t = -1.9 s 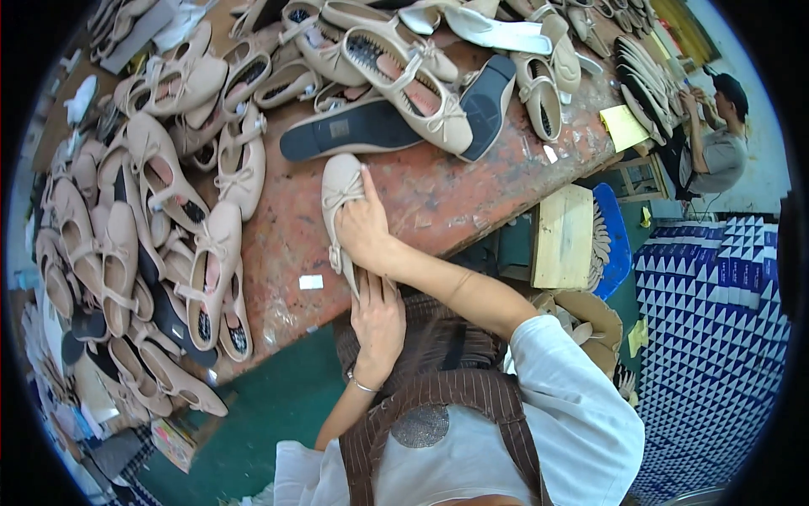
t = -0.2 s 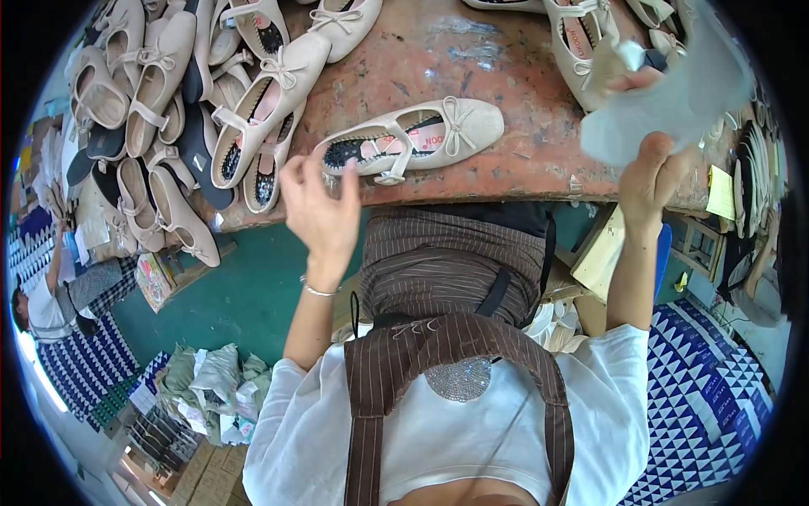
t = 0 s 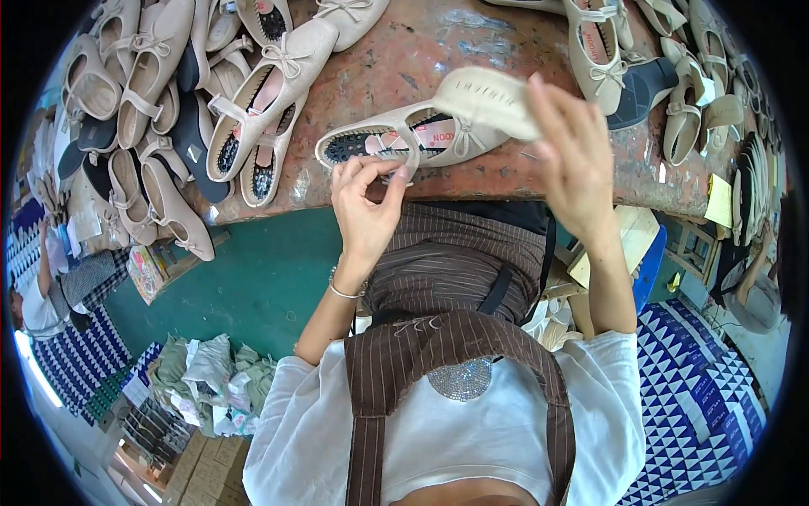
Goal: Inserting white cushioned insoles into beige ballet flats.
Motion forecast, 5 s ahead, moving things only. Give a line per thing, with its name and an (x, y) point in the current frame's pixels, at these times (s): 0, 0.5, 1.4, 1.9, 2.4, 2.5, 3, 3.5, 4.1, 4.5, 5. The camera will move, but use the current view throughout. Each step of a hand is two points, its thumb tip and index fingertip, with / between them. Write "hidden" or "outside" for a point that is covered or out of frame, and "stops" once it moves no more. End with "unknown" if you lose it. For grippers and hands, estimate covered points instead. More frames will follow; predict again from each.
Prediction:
beige ballet flat: (411, 139) (413, 145) (424, 145) (428, 145) (429, 147) (429, 148) (418, 146) (407, 145) (408, 130) (432, 95) (437, 94)
white and beige cushioned insole: (499, 104) (482, 137) (419, 142) (423, 142) (432, 147) (433, 147) (428, 146) (422, 146) (423, 125) (429, 85) (436, 112)
white and beige cushioned insole: hidden (566, 135) (468, 82) (470, 76) (473, 72) (477, 76) (497, 87) (514, 96) (530, 104) (470, 17) (470, 17)
left hand: (404, 173)/(396, 166) (388, 170)/(328, 138) (378, 166)/(333, 141) (360, 164)/(335, 139) (353, 145)/(338, 141) (353, 145)/(334, 141) (344, 162)/(331, 143) (345, 164)/(330, 149) (331, 140)/(332, 144) (460, 189)/(443, 148) (465, 189)/(461, 145)
right hand: (529, 138)/(529, 86) (456, 168)/(440, 149) (415, 159)/(391, 153) (411, 158)/(395, 152) (401, 187)/(359, 165) (397, 187)/(359, 166) (395, 175)/(362, 165) (389, 171)/(359, 158) (428, 163)/(423, 161) (422, 57)/(453, 8) (431, 129)/(425, 93)

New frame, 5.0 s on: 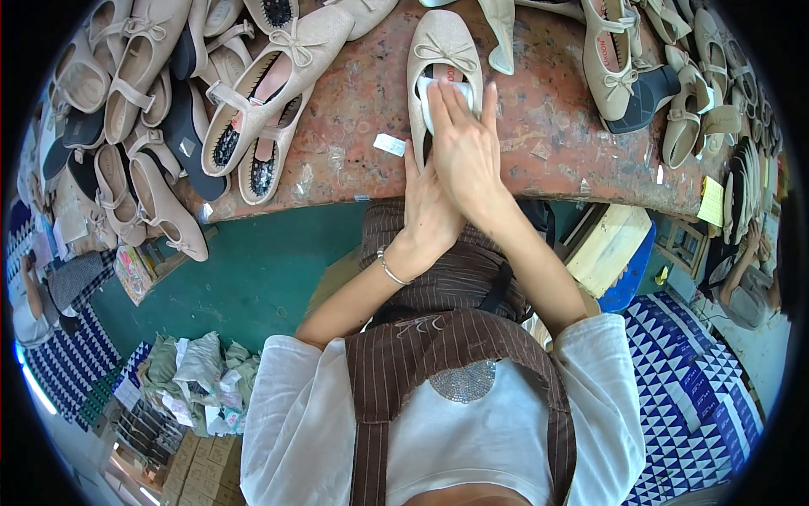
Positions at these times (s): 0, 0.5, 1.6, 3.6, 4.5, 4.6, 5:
beige ballet flat: hidden hidden outside outside (454, 146) stops
white and beige cushioned insole: (498, 28) (498, 28) (472, 5) (549, 158) (476, 145) stops
left hand: (473, 186)/(471, 142) (464, 182)/(467, 149) (75, 179)/(65, 171) (391, 165)/(369, 135) (399, 142)/(379, 128) (399, 138)/(381, 130) (386, 129)/(376, 137)
right hand: (443, 125)/(439, 89) (443, 96)/(445, 66) (523, 64)/(488, 26) (522, 191)/(509, 169) (433, 158)/(420, 153) (433, 159)/(420, 154) (429, 169)/(406, 144)

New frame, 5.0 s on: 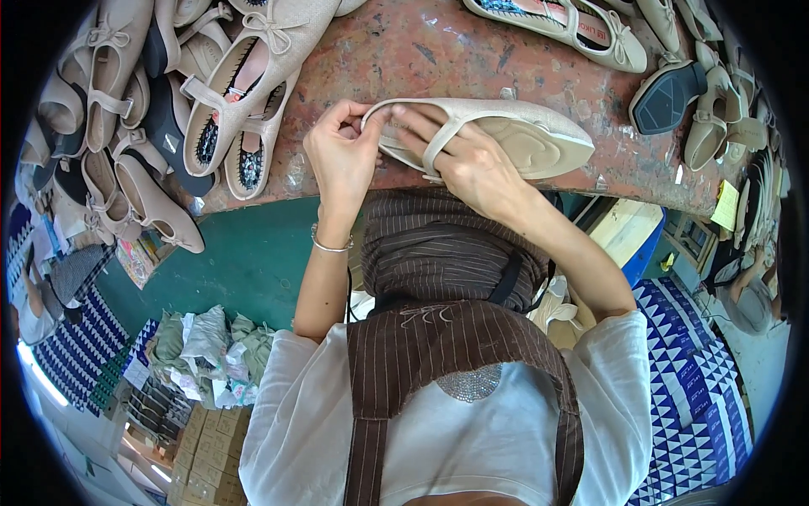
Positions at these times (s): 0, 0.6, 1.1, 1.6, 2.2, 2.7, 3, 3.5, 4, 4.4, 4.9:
beige ballet flat: (468, 129) (470, 106) (485, 105) (485, 99) (489, 98) (476, 93) (467, 80) hidden hidden hidden hidden
beige ballet flat: outside outside outside outside outside outside outside outside outside (452, 79) (447, 99)
white and beige cushioned insole: (487, 142) (489, 108) (496, 113) (475, 98) (492, 99) hidden hidden hidden hidden hidden hidden
white and beige cushioned insole: hidden hidden hidden hidden hidden (744, 132) (744, 132) (739, 128) (743, 102) hidden (680, 74)
white and beige cushioned insole: hidden hidden hidden hidden hidden (725, 98) (725, 98) (717, 95) (703, 123) (688, 120) (597, 134)
left hand: (386, 111)/(374, 120) (377, 118)/(373, 127) (492, 200)/(497, 151) (482, 191)/(486, 157) (484, 195)/(490, 158) (470, 194)/(473, 164) (474, 181)/(475, 154) unknown
right hand: (433, 157)/(408, 130) (502, 144)/(490, 130) (514, 133)/(529, 121) (492, 108)/(497, 75) (491, 134)/(509, 92) (476, 104)/(488, 75) (470, 115)/(468, 109) (718, 94)/(716, 122) (712, 117)/(706, 79) (707, 91)/(700, 64) (608, 140)/(603, 113)

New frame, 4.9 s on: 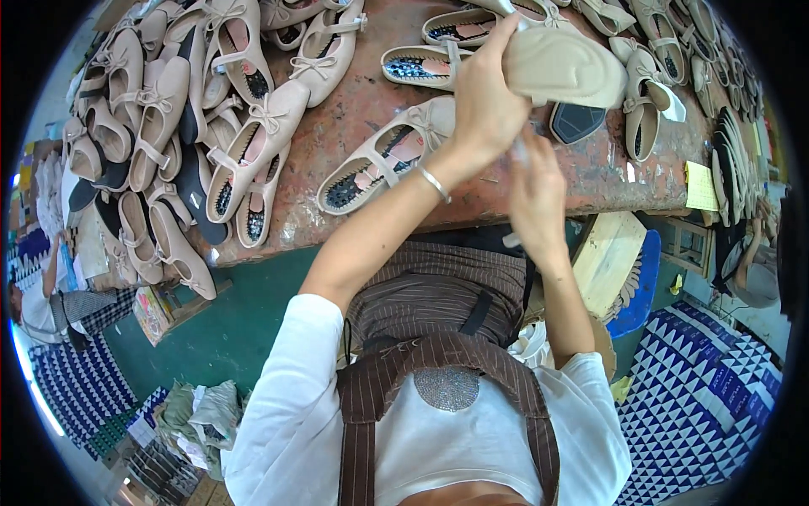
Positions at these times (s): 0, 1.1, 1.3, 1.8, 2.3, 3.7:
beige ballet flat: (389, 157) (375, 185) (372, 185) (373, 185) (380, 190) (386, 154)
white and beige cushioned insole: (556, 66) (405, 175) (393, 174) (385, 181) (388, 189) (378, 151)
white and beige cushioned insole: (518, 154) hidden hidden hidden hidden (465, 13)
left hand: (539, 82)/(510, 17) (337, 213)/(303, 192) (349, 218)/(311, 190) (338, 202)/(318, 191) (317, 193)/(320, 195) (429, 246)/(425, 214)
right hand: (524, 154)/(518, 135) (395, 199)/(381, 192) (384, 194)/(372, 187) (371, 202)/(359, 201) (378, 219)/(359, 205) (398, 187)/(398, 154)

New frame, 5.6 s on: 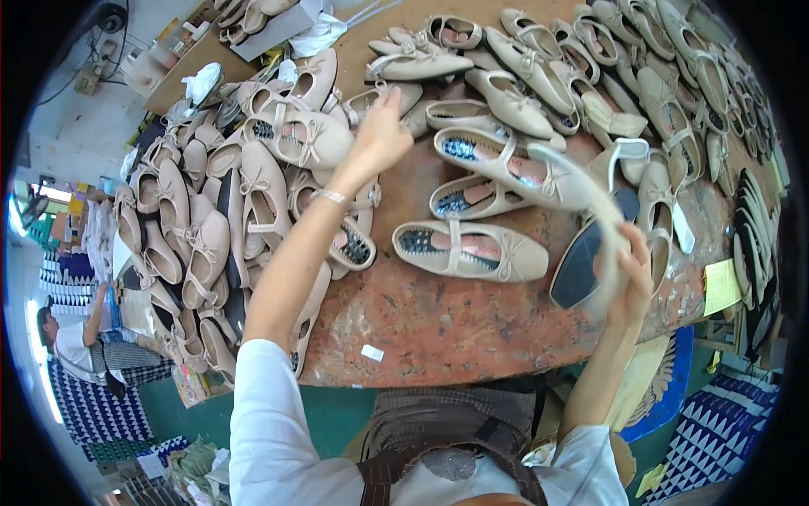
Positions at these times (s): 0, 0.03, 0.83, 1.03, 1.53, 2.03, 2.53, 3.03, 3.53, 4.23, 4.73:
beige ballet flat: (382, 101) (387, 100) (421, 318) (420, 341) (419, 341) (423, 342) (430, 344) (428, 332) (442, 331) (446, 321) (436, 318)
white and beige cushioned insole: (602, 215) (621, 218) (572, 357) (503, 353) (471, 335) (433, 347) (443, 350) (435, 328) (436, 375) (445, 328) hidden
left hand: (397, 131)/(392, 108) (403, 116)/(392, 86) (437, 345)/(442, 316) (429, 365)/(431, 344) (391, 365)/(363, 329) (393, 362)/(367, 339) (372, 337)/(370, 342) (380, 352)/(377, 359) (458, 399)/(461, 366) (453, 388)/(455, 368) (446, 382)/(442, 367)
right hand: (631, 267)/(628, 227) (642, 277)/(634, 232) (615, 345)/(586, 297) (515, 375)/(519, 343) (444, 349)/(431, 340) (413, 357)/(399, 352) (402, 368)/(388, 352) (443, 345)/(437, 334) (437, 393)/(438, 380) (437, 364)/(443, 338) (432, 329)/(435, 317)

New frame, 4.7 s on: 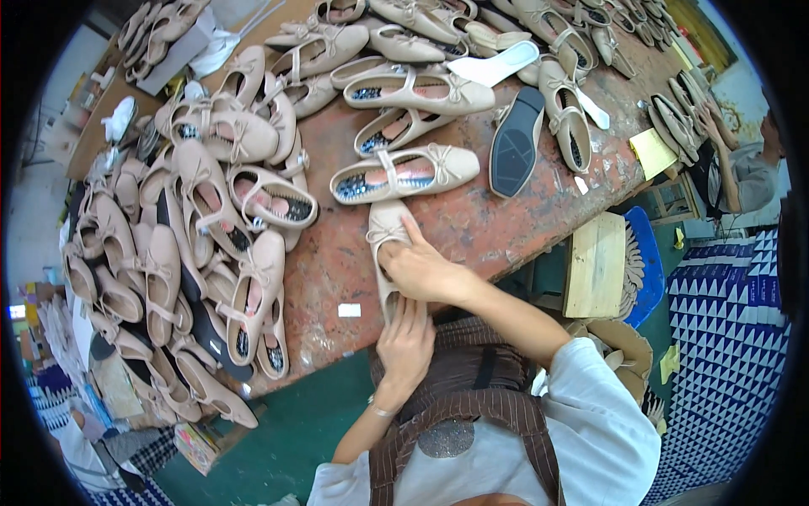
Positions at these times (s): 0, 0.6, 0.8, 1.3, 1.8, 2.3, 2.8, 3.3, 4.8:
beige ballet flat: (322, 53) (322, 53) (321, 57) (323, 25) (387, 277) (383, 283) (388, 283) (386, 283) (391, 265)
white and beige cushioned insole: (493, 65) (495, 71) (517, 67) (571, 183) (469, 252) (397, 284) (398, 285) (393, 281) hidden
left hand: (428, 317)/(418, 304) (197, 139)/(187, 103) (296, 87)/(285, 55) (298, 61)/(300, 33) (340, 314)/(308, 303) (371, 317)/(327, 302) (339, 302)/(333, 300) (329, 299)/(331, 302) (436, 327)/(424, 302)
right hand: (392, 270)/(390, 260) (498, 71)/(501, 81) (527, 58)/(526, 58) (599, 157)/(566, 152) (471, 269)/(453, 253) (386, 303)/(377, 299) (383, 308)/(365, 302) (395, 306)/(384, 298) (396, 285)/(390, 257)

